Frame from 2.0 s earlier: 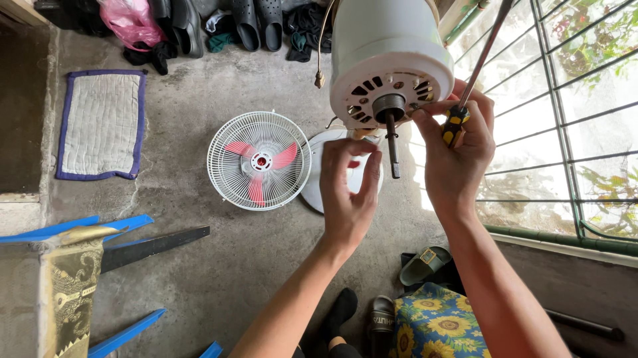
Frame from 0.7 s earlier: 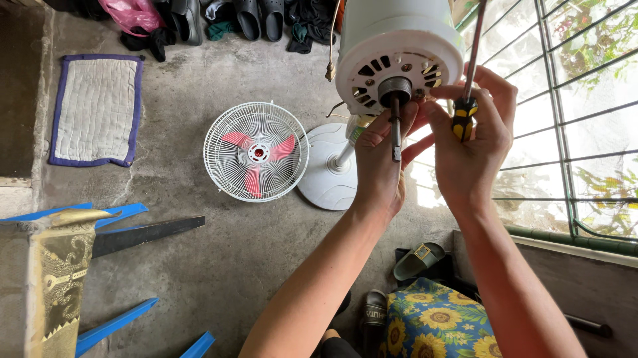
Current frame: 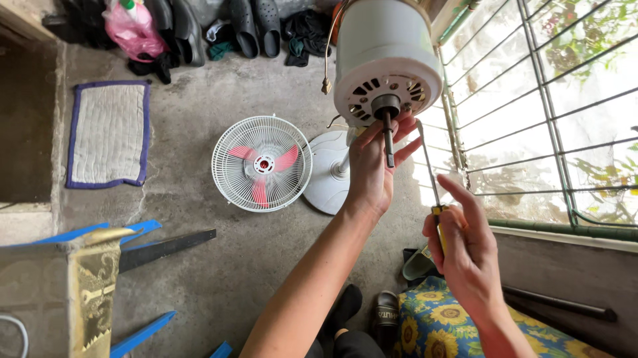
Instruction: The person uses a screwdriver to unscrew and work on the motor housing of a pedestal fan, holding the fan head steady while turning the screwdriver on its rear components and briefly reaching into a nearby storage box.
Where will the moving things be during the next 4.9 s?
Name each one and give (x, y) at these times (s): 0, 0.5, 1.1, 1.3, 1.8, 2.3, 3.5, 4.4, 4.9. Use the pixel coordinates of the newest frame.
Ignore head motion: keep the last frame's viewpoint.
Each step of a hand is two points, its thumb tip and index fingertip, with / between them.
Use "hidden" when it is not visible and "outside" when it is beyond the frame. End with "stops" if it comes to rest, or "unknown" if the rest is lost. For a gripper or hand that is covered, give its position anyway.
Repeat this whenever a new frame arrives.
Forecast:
yellow and black screwdriver: (439, 210) (420, 212) (415, 211) (417, 212) (412, 209) (410, 203) (418, 201) (423, 201) (426, 200)
left hand: (393, 122)/(402, 111) (390, 140)/(405, 128) (393, 142)/(398, 140) (398, 140)/(404, 135) (404, 142)/(407, 129) (402, 137)/(405, 126) (405, 136)/(410, 125) stops
right hand: (443, 216)/(441, 178) (414, 219)/(422, 182) (407, 218)/(418, 182) (408, 220)/(420, 184) (403, 214)/(414, 180) (404, 220)/(410, 188) (427, 217)/(418, 183) (418, 221)/(422, 188) (427, 220)/(427, 188)

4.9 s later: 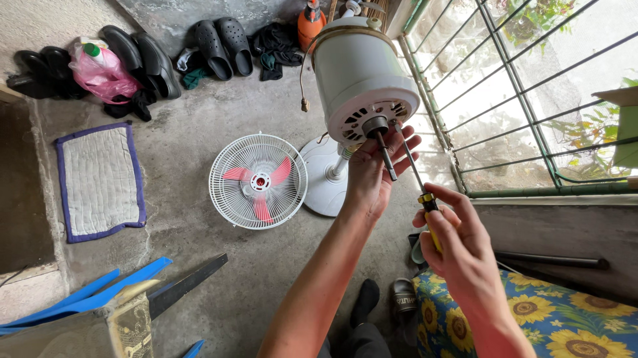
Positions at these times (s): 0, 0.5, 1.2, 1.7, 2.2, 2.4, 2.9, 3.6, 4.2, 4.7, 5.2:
right hand: (431, 217)/(425, 187) (433, 216)/(433, 183) (435, 212)/(429, 186) (429, 215)/(425, 187) (427, 212)/(431, 183) (433, 209)/(421, 185) (441, 208)/(427, 187) (435, 215)/(433, 186) (429, 217)/(438, 184) (429, 219)/(435, 188) (445, 205)/(422, 190)

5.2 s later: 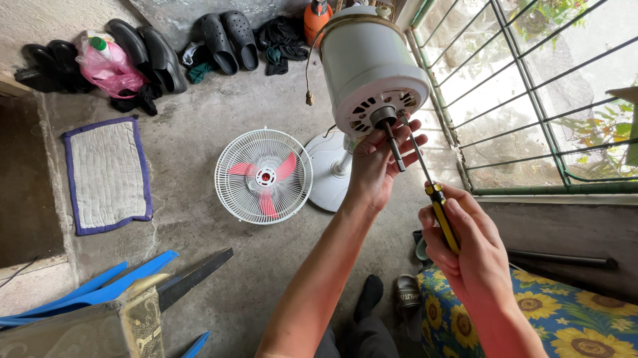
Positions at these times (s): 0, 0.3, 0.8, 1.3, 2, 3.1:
right hand: (453, 203)/(430, 188) (443, 210)/(433, 183) (434, 214)/(436, 186) (435, 209)/(430, 186) (437, 214)/(447, 182) (429, 214)/(445, 195)

